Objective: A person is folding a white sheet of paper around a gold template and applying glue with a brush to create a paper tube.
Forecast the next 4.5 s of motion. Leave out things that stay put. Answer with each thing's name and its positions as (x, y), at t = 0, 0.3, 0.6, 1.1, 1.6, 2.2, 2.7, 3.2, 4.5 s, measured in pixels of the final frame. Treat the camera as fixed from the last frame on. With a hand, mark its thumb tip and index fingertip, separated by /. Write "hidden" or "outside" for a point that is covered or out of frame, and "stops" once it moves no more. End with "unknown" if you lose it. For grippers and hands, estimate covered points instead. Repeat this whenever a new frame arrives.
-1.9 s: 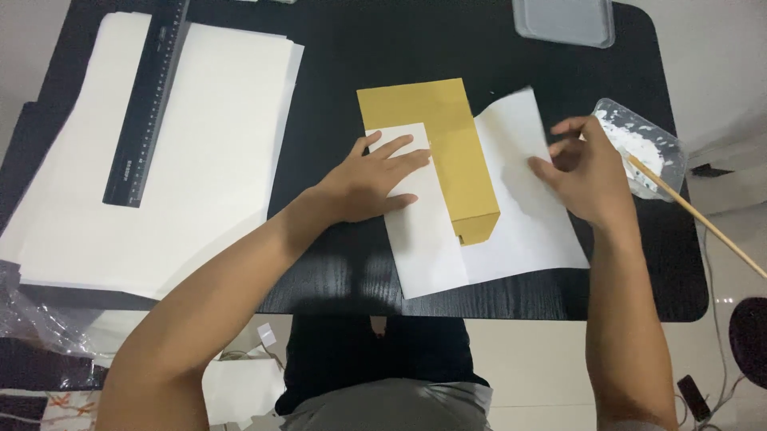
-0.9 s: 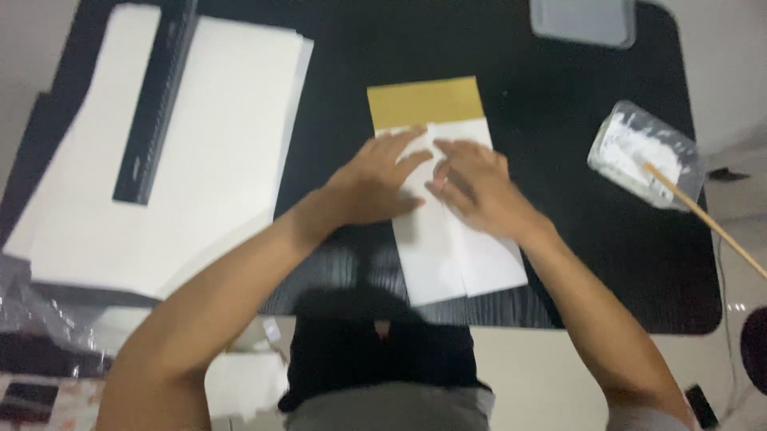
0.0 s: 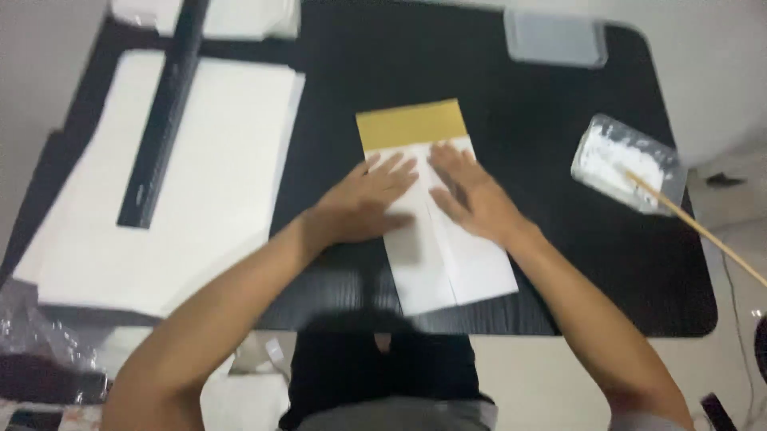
white paper sheet: (437, 225) (439, 230) (438, 232) (440, 231) (439, 230) (441, 230) (438, 230) (442, 227) (460, 231)
gold cardboard template: (412, 125) (412, 131) (410, 133) (409, 133) (410, 134) (411, 135) (403, 133) (405, 131) (433, 169)
left hand: (411, 229)/(419, 180) (416, 227)/(420, 180) (418, 231)/(421, 184) (415, 231)/(433, 195) (419, 239)/(422, 181) (419, 242)/(432, 207) (409, 221)/(403, 182) (406, 215)/(395, 175) (405, 215)/(396, 166)
right hand: (430, 200)/(427, 164) (440, 186)/(436, 155) (444, 180)/(441, 149) (417, 186)/(427, 154) (414, 184)/(426, 152) (455, 180)/(435, 150) (439, 179)/(427, 155) (472, 180)/(478, 146) (531, 248)/(550, 215)

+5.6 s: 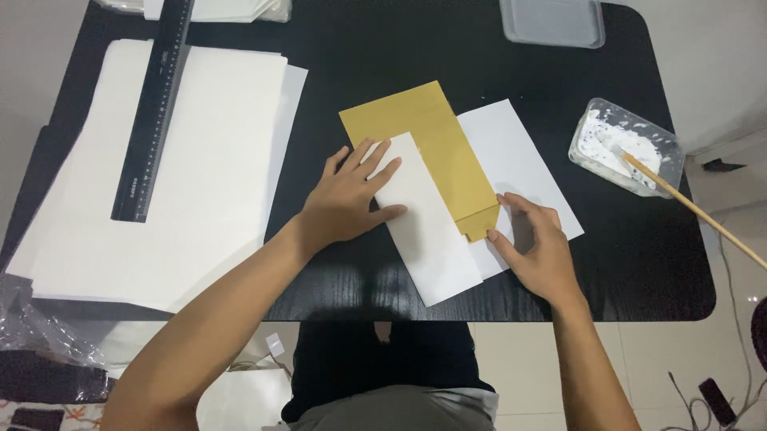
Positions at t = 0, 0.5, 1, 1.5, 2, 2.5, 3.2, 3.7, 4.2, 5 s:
white paper sheet: (458, 210) (457, 211) (458, 211) (458, 209) (459, 207) (457, 210) (443, 208) (437, 208) stops
gold cardboard template: (431, 150) (430, 150) (431, 151) (431, 151) (433, 149) (432, 150) (430, 149) (396, 113) stops
left hand: (404, 211)/(402, 163) (405, 210)/(405, 162) (405, 210)/(402, 165) (399, 221)/(408, 192) (405, 228)/(413, 186) (408, 231)/(414, 187) (409, 231)/(412, 188) (406, 217)/(411, 187) (404, 212)/(411, 187) (400, 214)/(419, 193)
right hand: (489, 236)/(507, 198) (488, 232)/(501, 201) (486, 234)/(491, 210) (485, 236)/(492, 210) (506, 215)/(518, 190) (531, 193)/(563, 144) (483, 211)/(483, 206) (436, 197)/(440, 192) (420, 168)/(414, 137) (422, 177)/(403, 148)

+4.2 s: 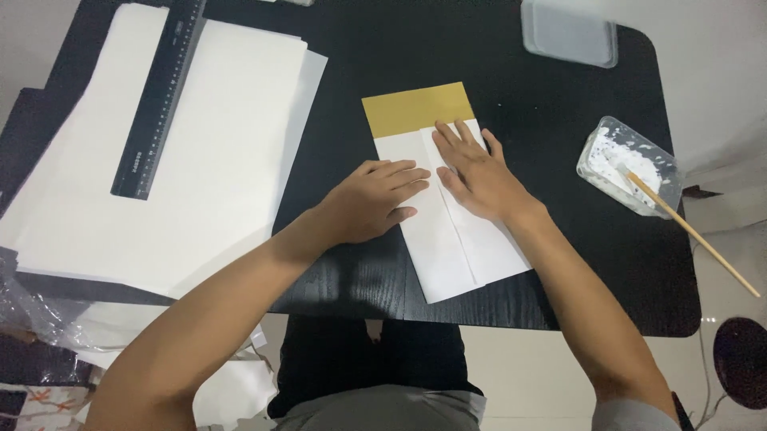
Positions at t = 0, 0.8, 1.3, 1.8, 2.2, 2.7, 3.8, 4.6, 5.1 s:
white paper sheet: (451, 208) (447, 211) (447, 211) (441, 207) (442, 206) (441, 207) (441, 211) (446, 214) (430, 194)
left hand: (417, 211)/(424, 186) (411, 213)/(431, 194) (407, 216)/(433, 203) (404, 217)/(432, 203) (405, 215)/(435, 203) (402, 214)/(434, 202) (420, 371)/(442, 330) (406, 185)/(412, 183) (382, 159)/(406, 150)
right hand: (436, 168)/(431, 137) (438, 178)/(420, 147) (441, 181)/(430, 143) (458, 236)/(497, 206) (481, 285)/(521, 259) (490, 248)/(518, 210) (423, 169)/(407, 142) (438, 159)/(429, 134) (431, 155)/(429, 125)

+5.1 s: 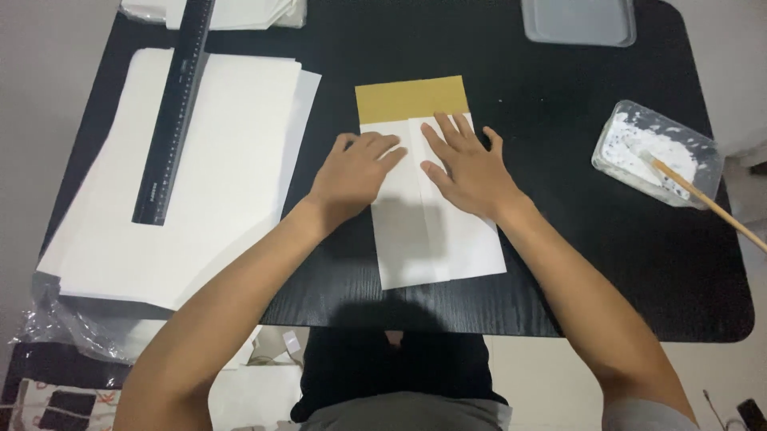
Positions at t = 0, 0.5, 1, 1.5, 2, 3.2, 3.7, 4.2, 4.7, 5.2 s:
white paper sheet: (429, 198) (429, 198) (423, 193) (429, 218) (427, 214) (428, 217) (431, 213) (434, 213) (433, 206) (436, 206)
gold cardboard template: (411, 99) (413, 101) (409, 96) (404, 119) (398, 116) stops
left hand: (378, 166)/(402, 155) (409, 191)/(427, 183) (405, 190)/(427, 183) (403, 219)/(421, 201) (369, 311)/(386, 265) (377, 241)/(378, 215) (387, 237)/(398, 204) (399, 230)/(416, 190) (406, 227)/(421, 187) (414, 229)/(423, 185)
right hand: (423, 159)/(423, 127) (457, 179)/(475, 150) (491, 286)/(500, 254) (433, 192)/(425, 166) (431, 187)/(426, 160) (429, 195)/(437, 150) (430, 196)/(430, 158) (415, 216)/(417, 173) (429, 220)/(441, 200) (444, 214)/(448, 191)

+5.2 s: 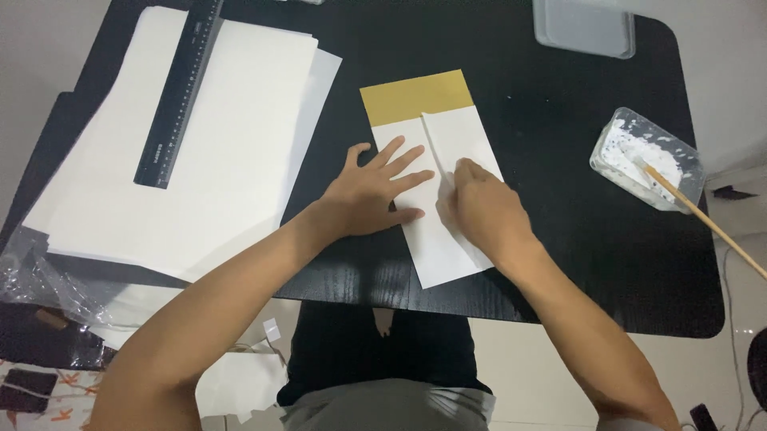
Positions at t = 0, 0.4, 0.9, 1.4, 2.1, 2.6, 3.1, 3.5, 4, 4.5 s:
gold cardboard template: (417, 98) (416, 97) (422, 97) (423, 95) (428, 97) (376, 118) (411, 147) (408, 146) (412, 140) (413, 137)
wooden-handled glue brush: (708, 221) (708, 221) (708, 221) (708, 221) (708, 221) (708, 221) (708, 221) (708, 221) (763, 128) (764, 118)
left hand: (423, 215)/(434, 173) (425, 214)/(434, 173) (421, 213)/(432, 173) (416, 239)/(431, 198) (405, 201)/(412, 184) (397, 217)/(398, 210) (459, 176)/(444, 177) (470, 171)/(467, 162) (480, 174)/(469, 157) (478, 181)/(471, 154)
right hand: (454, 202)/(457, 181) (458, 195)/(455, 189) (450, 158)/(444, 144) (435, 159)/(432, 140) (454, 177)/(450, 149) (500, 256)/(501, 253) (591, 213)/(593, 205) (682, 230)/(735, 232) (755, 127)/(743, 130) (732, 121)/(720, 119)

